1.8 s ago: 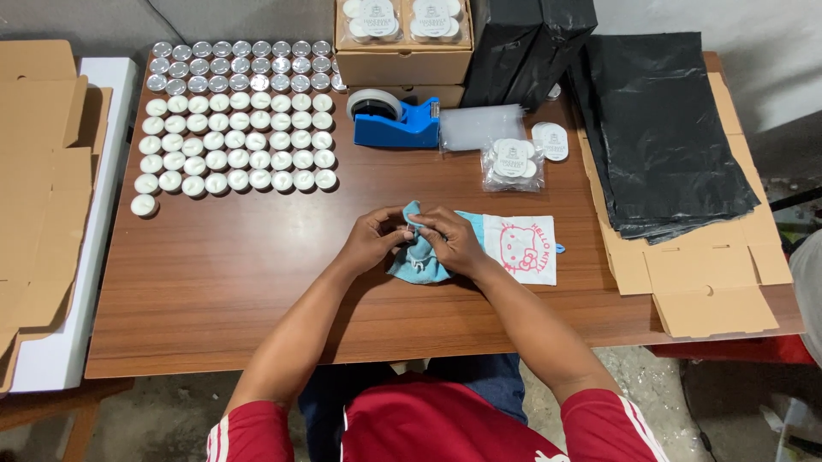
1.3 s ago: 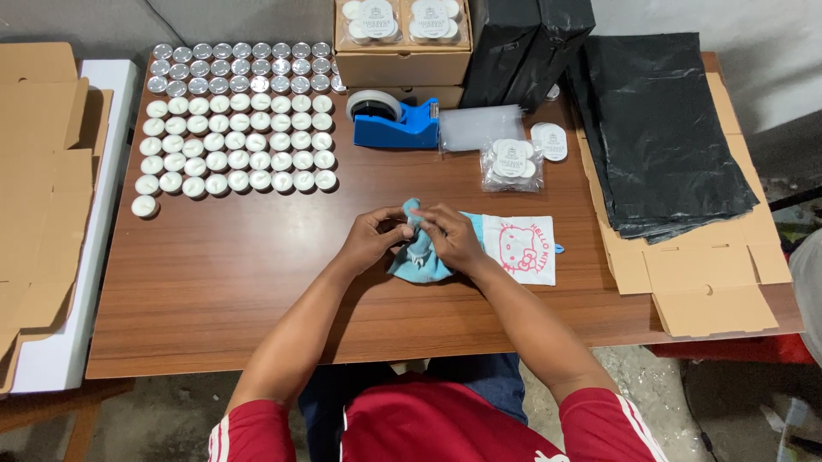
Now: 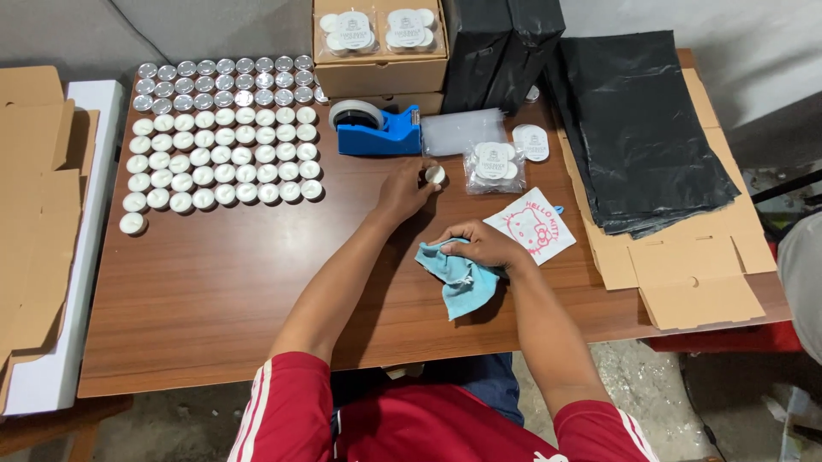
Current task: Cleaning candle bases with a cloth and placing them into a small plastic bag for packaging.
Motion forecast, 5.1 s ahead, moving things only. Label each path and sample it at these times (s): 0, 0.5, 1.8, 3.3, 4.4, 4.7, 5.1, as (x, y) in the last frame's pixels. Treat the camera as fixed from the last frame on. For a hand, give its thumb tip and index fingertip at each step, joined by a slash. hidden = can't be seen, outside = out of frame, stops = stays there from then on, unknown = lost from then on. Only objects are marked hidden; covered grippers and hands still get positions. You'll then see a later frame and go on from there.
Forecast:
blue and white Hello Kitty cloth: (485, 269) (484, 267) (477, 272) (483, 246) stops
white tealight candle: (131, 223) (131, 223) (156, 233) (404, 219) stops
left hand: (436, 185)/(434, 164) (397, 211)/(398, 194) (169, 228)/(165, 253) (407, 232)/(403, 207) stops
right hand: (440, 246)/(432, 247) (440, 243)/(434, 244) (436, 237)/(427, 235) (418, 225)/(406, 217) stops

